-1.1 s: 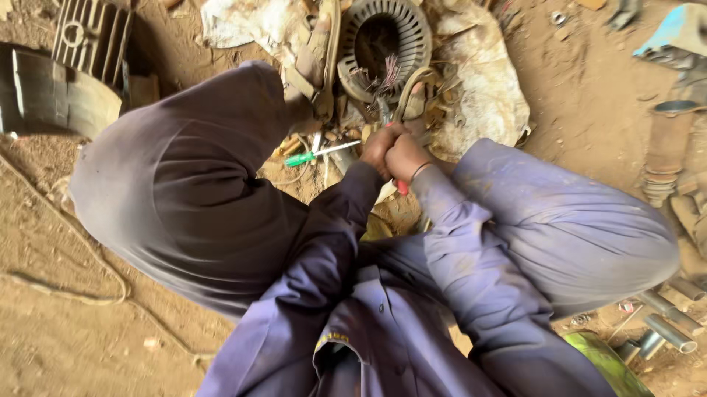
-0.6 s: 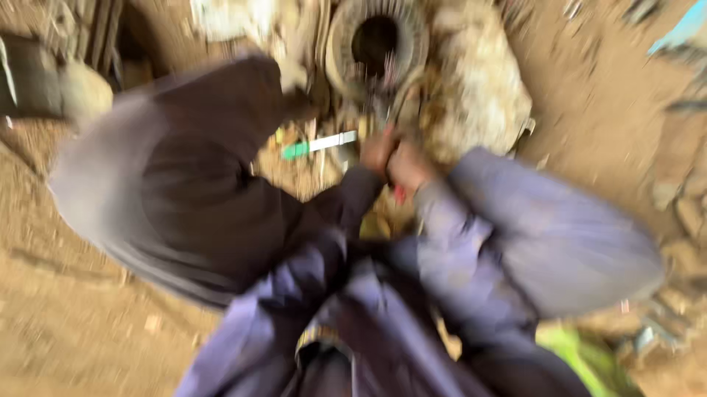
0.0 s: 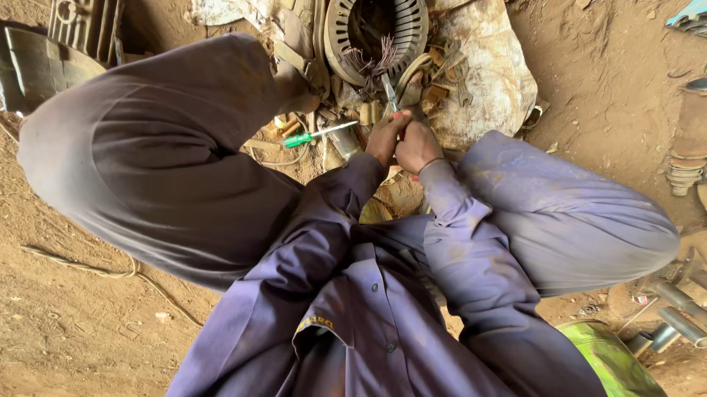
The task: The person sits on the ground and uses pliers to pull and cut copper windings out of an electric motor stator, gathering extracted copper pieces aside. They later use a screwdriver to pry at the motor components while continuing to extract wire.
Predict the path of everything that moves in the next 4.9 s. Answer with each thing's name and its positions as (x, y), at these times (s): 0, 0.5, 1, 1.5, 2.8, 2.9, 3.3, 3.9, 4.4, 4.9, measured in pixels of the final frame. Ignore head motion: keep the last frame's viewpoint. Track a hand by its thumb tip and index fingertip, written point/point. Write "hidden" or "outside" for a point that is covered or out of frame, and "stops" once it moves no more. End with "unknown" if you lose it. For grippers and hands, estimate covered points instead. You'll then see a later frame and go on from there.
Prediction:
red-handled pliers: (397, 116) (398, 113) (393, 118) (391, 117) (392, 117) (392, 116) (424, 170) (403, 176) (395, 109) (389, 113)
left hand: (405, 112)/(410, 123) (406, 105)/(416, 110) (412, 104)/(421, 113) (412, 112)/(416, 118) (411, 106)/(415, 110) (411, 106)/(415, 110) (445, 161)/(438, 162) (346, 89)/(353, 78) (381, 115)/(386, 117) (389, 109)/(391, 113)
right hand: (404, 138)/(402, 133) (405, 135)/(408, 117) (397, 146)/(413, 122) (395, 145)/(403, 138) (399, 144)/(407, 138) (399, 145)/(408, 136) (417, 198)/(424, 186) (408, 198)/(408, 190) (400, 131)/(404, 121) (394, 132)/(404, 123)

